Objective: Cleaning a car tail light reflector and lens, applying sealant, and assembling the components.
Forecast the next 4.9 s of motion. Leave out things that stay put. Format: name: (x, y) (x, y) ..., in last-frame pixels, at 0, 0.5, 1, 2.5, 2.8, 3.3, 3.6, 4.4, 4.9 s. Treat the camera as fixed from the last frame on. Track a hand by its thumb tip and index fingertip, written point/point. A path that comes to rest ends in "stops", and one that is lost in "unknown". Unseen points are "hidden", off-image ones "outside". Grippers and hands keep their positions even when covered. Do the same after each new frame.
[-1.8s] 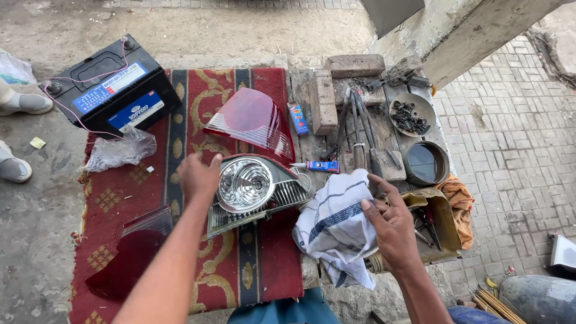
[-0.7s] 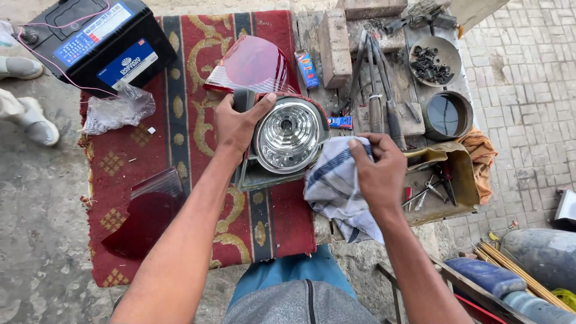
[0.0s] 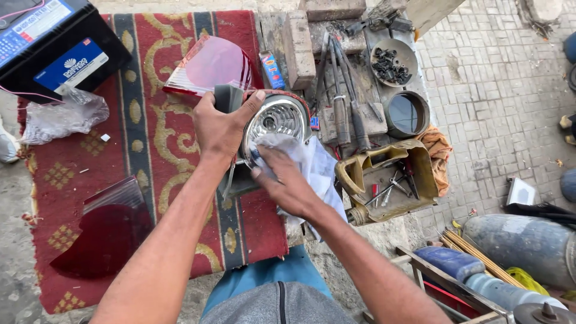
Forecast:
tail light housing with chrome reflector: (268, 135) (268, 132) (267, 135) (257, 144) (262, 146) (259, 142) (272, 130) (263, 135) (265, 144)
white cloth with blue stripes: (308, 176) (307, 175) (307, 177) (310, 180) (311, 180) (315, 190) (310, 183) (307, 176) (309, 178)
left hand: (267, 91)/(238, 100) (265, 94)/(239, 101) (270, 97)/(241, 103) (250, 97)/(225, 105) (254, 98)/(230, 106) (246, 93)/(223, 104) (256, 97)/(235, 110) (257, 87)/(232, 97) (272, 99)/(241, 106)
right hand: (257, 174)/(255, 152) (263, 198)/(258, 148) (266, 174)/(262, 159) (269, 169)/(265, 158) (265, 175)/(258, 162) (319, 147)/(315, 134) (245, 163)/(252, 139) (264, 177)/(254, 155) (257, 148)/(263, 136)

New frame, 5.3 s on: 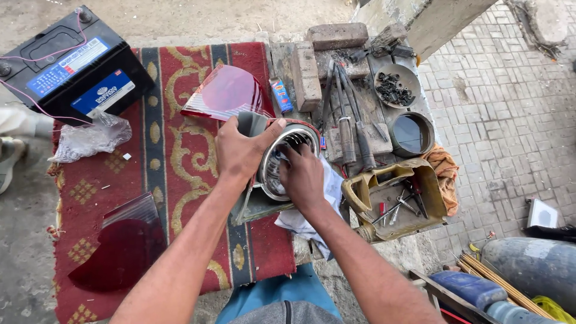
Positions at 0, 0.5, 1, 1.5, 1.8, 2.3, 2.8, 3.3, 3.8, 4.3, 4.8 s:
tail light housing with chrome reflector: (277, 162) (274, 164) (271, 166) (276, 168) (283, 167) (283, 163) (279, 154) (278, 156) (272, 154) (279, 154) (286, 154)
white cloth with blue stripes: (317, 200) (320, 192) (321, 194) (321, 196) (321, 198) (325, 201) (327, 190) (325, 204) (320, 212) (315, 203) (322, 203)
left hand: (283, 122)/(256, 128) (285, 123)/(256, 128) (278, 124)/(253, 130) (278, 122)/(254, 128) (284, 120)/(256, 128) (275, 116)/(250, 128) (274, 113)/(247, 121) (278, 119)/(249, 125) (260, 113)/(235, 125) (277, 115)/(249, 124) (290, 124)/(258, 127)
right hand: (284, 161)/(279, 149) (281, 163)/(274, 160) (276, 167)/(273, 165) (274, 164)/(277, 164) (278, 158)/(288, 153) (309, 172)/(310, 152) (261, 226)/(265, 174) (277, 204)/(285, 170) (316, 193)/(307, 185) (315, 141)/(319, 136) (286, 164)/(280, 170)

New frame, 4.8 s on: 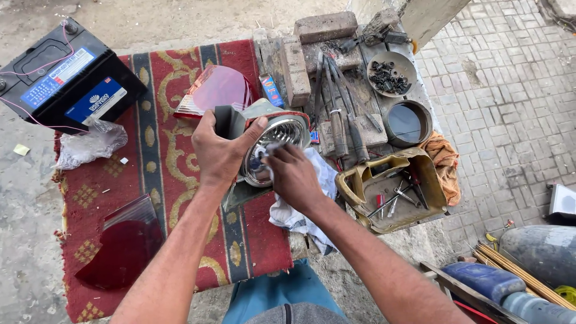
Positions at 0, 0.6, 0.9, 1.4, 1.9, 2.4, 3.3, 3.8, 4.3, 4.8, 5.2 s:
tail light housing with chrome reflector: (263, 148) (263, 151) (261, 150) (261, 150) (260, 138) (256, 131) (246, 141) (236, 145) (245, 150) (250, 150) (248, 144)
white cloth with blue stripes: (308, 196) (308, 193) (307, 194) (301, 206) (300, 196) (306, 214) (306, 203) (304, 195) (296, 159) (298, 170) (296, 168)
left hand: (265, 118)/(233, 123) (265, 119)/(237, 125) (264, 119)/(234, 124) (272, 123)/(239, 121) (272, 121)/(234, 116) (260, 108)/(223, 110) (234, 104)/(208, 119) (222, 107)/(195, 122) (237, 111)/(217, 127) (251, 120)/(226, 132) (243, 105)/(219, 118)
right hand: (270, 159)/(264, 165) (261, 169)/(270, 159) (268, 163)/(266, 161) (279, 161)/(283, 152) (285, 149)/(277, 146) (302, 162)/(293, 163) (287, 200)/(306, 179) (320, 158)/(323, 165) (251, 146)/(264, 110) (218, 137)/(229, 132) (248, 190)/(243, 162)

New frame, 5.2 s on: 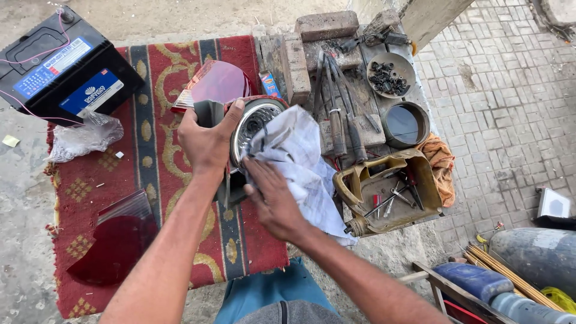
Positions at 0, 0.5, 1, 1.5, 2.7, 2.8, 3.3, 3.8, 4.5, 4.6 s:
tail light housing with chrome reflector: (248, 142) (257, 149) (253, 159) (238, 154) (252, 158) (249, 153) (253, 164) (255, 170) (251, 160) (249, 158)
white cloth with blue stripes: (297, 167) (300, 180) (300, 200) (296, 198) (297, 205) (296, 203) (306, 182) (304, 182) (304, 178) (303, 176)
left hand: (244, 103)/(220, 115) (248, 100)/(227, 114) (263, 112)/(247, 119) (256, 112)/(230, 109) (277, 118)/(250, 107) (267, 112)/(252, 108) (255, 118)/(234, 125) (256, 132)/(229, 140) (252, 127)/(229, 130) (253, 125)/(228, 130)
right hand: (248, 188)/(243, 160) (270, 190)/(266, 168) (283, 144)/(278, 137) (311, 154)/(315, 149) (282, 187)/(272, 169) (277, 186)/(272, 170) (278, 153)/(281, 134) (263, 176)/(254, 140) (228, 185)/(237, 170) (236, 178)/(245, 163)

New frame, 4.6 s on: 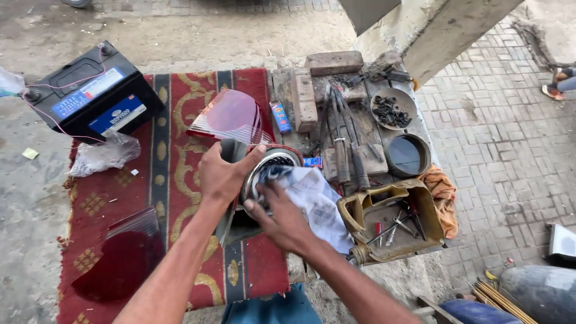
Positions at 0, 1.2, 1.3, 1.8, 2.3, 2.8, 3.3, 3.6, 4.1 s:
tail light housing with chrome reflector: (259, 182) (272, 188) (272, 185) (275, 179) (278, 172) (264, 171) (255, 167) (263, 169) (274, 173)
white cloth with blue stripes: (310, 202) (315, 214) (312, 218) (320, 198) (320, 204) (320, 223) (311, 210) (316, 205) (320, 212)
left hand: (265, 151)/(242, 154) (282, 148)/(257, 148) (273, 142)/(250, 147) (284, 139)/(255, 144) (293, 144)/(262, 146) (243, 130)/(227, 145) (242, 125)/(222, 139) (258, 126)/(234, 136) (268, 129)/(243, 139)
right hand: (247, 200)/(255, 186) (285, 179)/(283, 172) (287, 181)/(287, 175) (282, 188)/(285, 166) (262, 200)/(268, 179) (338, 184)/(334, 188) (303, 210)/(297, 200) (301, 175)/(309, 152) (320, 178)/(318, 167)

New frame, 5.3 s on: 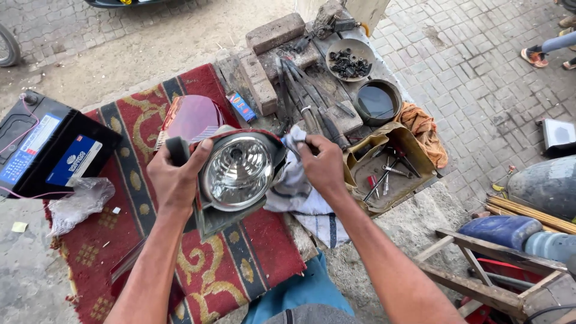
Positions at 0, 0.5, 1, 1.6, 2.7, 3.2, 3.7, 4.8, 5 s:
tail light housing with chrome reflector: (234, 178) (239, 173) (233, 175) (238, 160) (243, 145) (247, 145) (242, 146) (235, 140) (241, 138)
white cloth with blue stripes: (301, 187) (311, 171) (303, 190) (313, 180) (287, 179) (294, 177) (301, 163) (303, 181) (300, 186)
left hand: (212, 141)/(194, 155) (219, 134)/(198, 149) (213, 130)/(191, 148) (211, 121)/(195, 136) (219, 109)/(216, 132) (226, 111)/(218, 128) (218, 105)/(210, 122) (197, 104)/(196, 127) (204, 102)/(202, 125)
right hand: (299, 146)/(295, 140) (272, 143)/(269, 134) (293, 155)/(287, 147) (280, 151)/(281, 136) (229, 189)/(217, 157) (252, 140)/(257, 123) (279, 185)/(253, 156) (263, 200)/(261, 174) (242, 203)/(234, 187)

